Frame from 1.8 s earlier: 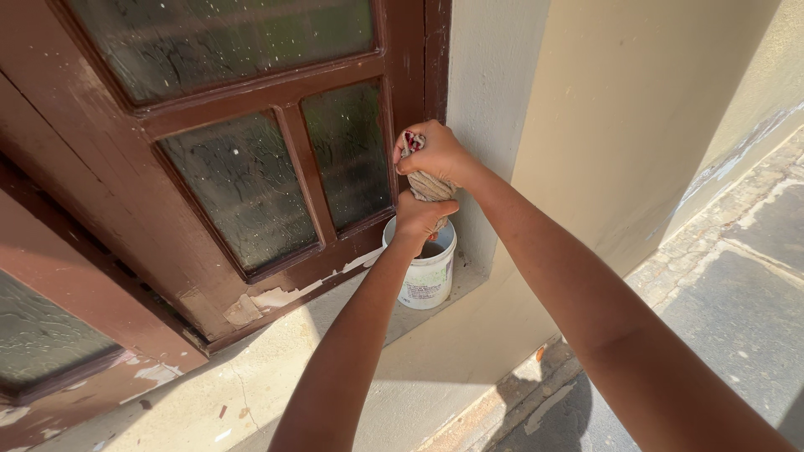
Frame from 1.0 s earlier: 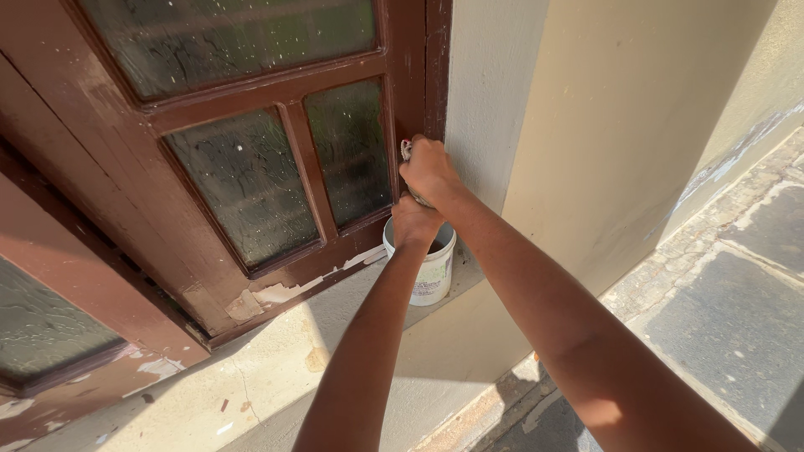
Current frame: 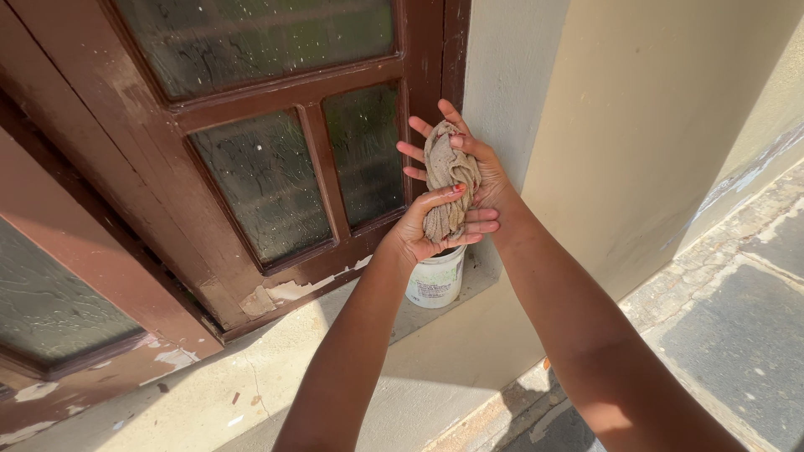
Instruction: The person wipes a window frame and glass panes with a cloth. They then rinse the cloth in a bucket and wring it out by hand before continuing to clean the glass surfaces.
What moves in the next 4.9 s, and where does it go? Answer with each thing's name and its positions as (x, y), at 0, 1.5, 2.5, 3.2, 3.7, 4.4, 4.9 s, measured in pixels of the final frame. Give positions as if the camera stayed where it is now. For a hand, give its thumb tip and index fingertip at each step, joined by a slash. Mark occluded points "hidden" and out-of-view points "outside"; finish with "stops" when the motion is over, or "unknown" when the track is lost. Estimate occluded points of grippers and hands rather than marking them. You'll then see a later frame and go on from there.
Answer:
beige cloth with red stripes: (448, 180) (429, 186) (430, 197) (431, 201) (427, 188) (294, 260) (130, 352)
left hand: (456, 189)/(474, 197) (467, 202)/(448, 199) (463, 206)/(440, 207) (465, 206)/(431, 206) (444, 216)/(404, 188) (304, 278)/(269, 249) (97, 373)/(70, 354)
right hand: (454, 142)/(442, 109) (411, 166)/(415, 158) (418, 167)/(426, 161) (419, 169)/(428, 164) (419, 159)/(432, 148) (319, 234)/(305, 195) (146, 342)/(130, 308)

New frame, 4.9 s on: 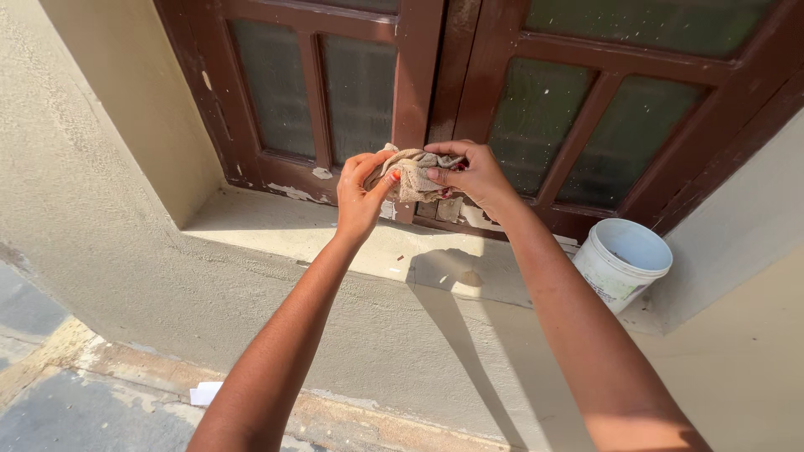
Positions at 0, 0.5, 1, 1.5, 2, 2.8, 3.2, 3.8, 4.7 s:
beige cloth with red stripes: (416, 175) (324, 157) (247, 133) (205, 117) (214, 114) (211, 114) (246, 132) (248, 123) (195, 81)
left hand: (399, 174)/(391, 156) (306, 145)/(304, 135) (232, 104)/(229, 103) (189, 87)/(192, 78) (184, 95)/(192, 94) (152, 78)/(171, 75) (190, 124)/(206, 122) (226, 83)/outside (166, 62)/(72, 36)
right hand: (428, 174)/(427, 150) (331, 153)/(330, 123) (249, 103)/(260, 105) (195, 32)/(202, 32) (236, 44)/(237, 47) (217, 83)/(237, 98) (232, 44)/(233, 60) (210, 20)/outside outside

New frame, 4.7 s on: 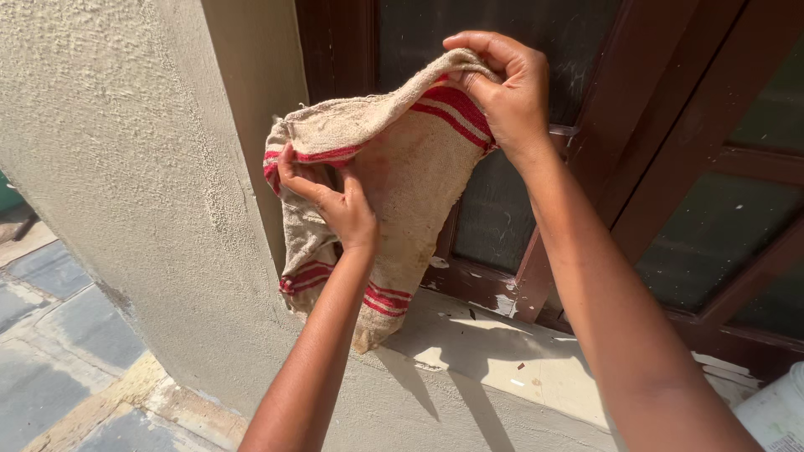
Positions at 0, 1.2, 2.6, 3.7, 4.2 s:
beige cloth with red stripes: (377, 188) (438, 111) (495, 74) (470, 40) (476, 60)
left hand: (346, 164)/(280, 142) (481, 82)/(474, 68) (536, 52)/outside (533, 0)/outside (531, 55)/outside
right hand: (452, 73)/(448, 46) (577, 34)/outside (578, 72)/(627, 7) (589, 77)/(636, 11) (584, 84)/(628, 20)

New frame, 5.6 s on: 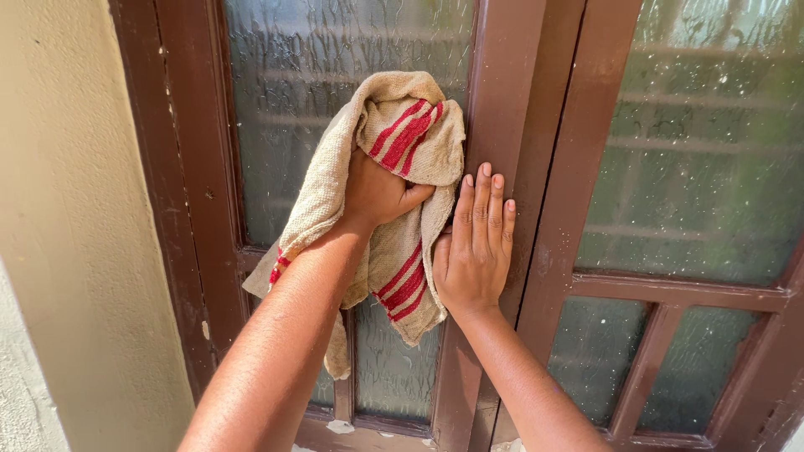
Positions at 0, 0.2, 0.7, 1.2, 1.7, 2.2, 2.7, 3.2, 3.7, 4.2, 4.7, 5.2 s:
beige cloth with red stripes: (377, 201) (365, 194) (282, 235) (336, 231) (263, 185) (273, 261) (248, 240) (240, 321) (338, 321) (351, 314) (458, 326) (505, 199)
left hand: (437, 182)/(425, 132) (428, 170)/(404, 109) (328, 188)/(299, 145) (393, 215)/(368, 151) (312, 146)/(287, 109) (310, 216)/(282, 175) (296, 203)/(274, 159) (280, 302)/(274, 262) (389, 292)/(372, 250) (404, 291)/(382, 246) (513, 297)/(498, 249) (563, 144)/(544, 107)
right hand: (457, 230)/(472, 177) (456, 229)/(473, 179) (454, 229)/(474, 177) (458, 227)/(473, 177) (460, 225)/(483, 177) (451, 236)/(479, 186) (447, 233)/(477, 182) (449, 232)/(477, 184) (458, 229)/(479, 182) (499, 273)/(518, 235) (524, 335)/(529, 292) (570, 335)/(578, 295)

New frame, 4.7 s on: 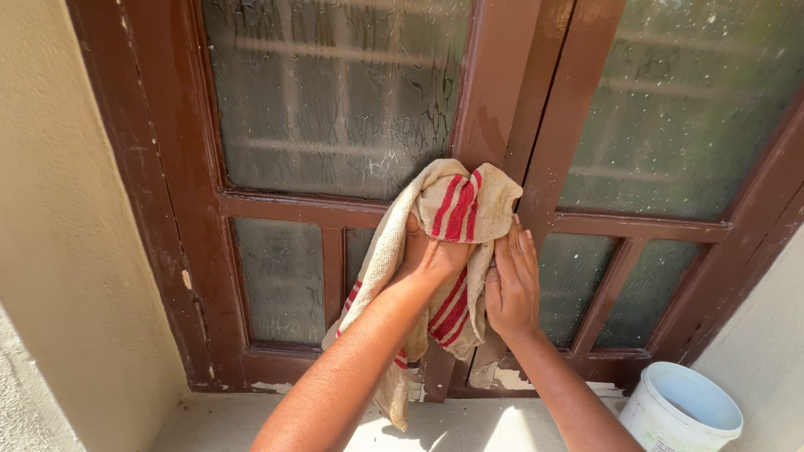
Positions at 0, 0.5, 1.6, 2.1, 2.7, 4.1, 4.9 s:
beige cloth with red stripes: (433, 257) (482, 132) (427, 287) (418, 253) (374, 266) (243, 266) (237, 257)
left hand: (485, 228)/(473, 183) (542, 74)/(525, 33) (462, 277)/(480, 248) (445, 224)/(455, 190) (409, 238)/(419, 204) (229, 203)/(185, 194) (261, 208)/(224, 185)
right hand: (495, 261)/(501, 223) (536, 260)/(545, 224) (528, 221)/(532, 214) (525, 195)/(519, 193) (451, 198)/(492, 174) (435, 206)/(497, 182) (300, 226)/(288, 193)

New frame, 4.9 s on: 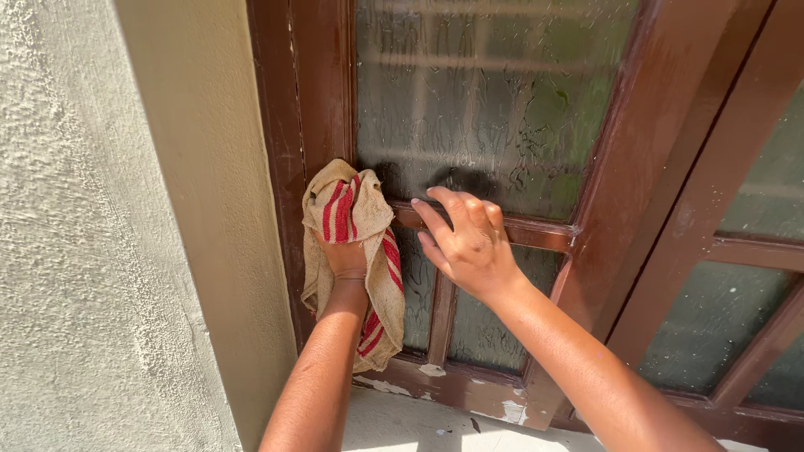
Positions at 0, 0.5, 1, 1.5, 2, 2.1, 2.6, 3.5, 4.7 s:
beige cloth with red stripes: (352, 257) (344, 252) (334, 245) (331, 184) (335, 143) (329, 144) (324, 231) (327, 255) (324, 324)
left hand: (377, 213)/(347, 188) (373, 208)/(354, 179) (360, 197)/(336, 162) (354, 122)/(331, 82) (330, 78)/(317, 64) (318, 82)/(305, 72) (331, 182)/(320, 172) (339, 207)/(330, 196) (339, 304)/(336, 288)
right hand: (425, 236)/(421, 203) (412, 232)/(394, 203) (414, 232)/(396, 204) (413, 233)/(396, 204) (413, 236)/(405, 209) (413, 235)/(405, 208) (414, 230)/(401, 200) (412, 234)/(399, 201) (411, 225)/(392, 201)

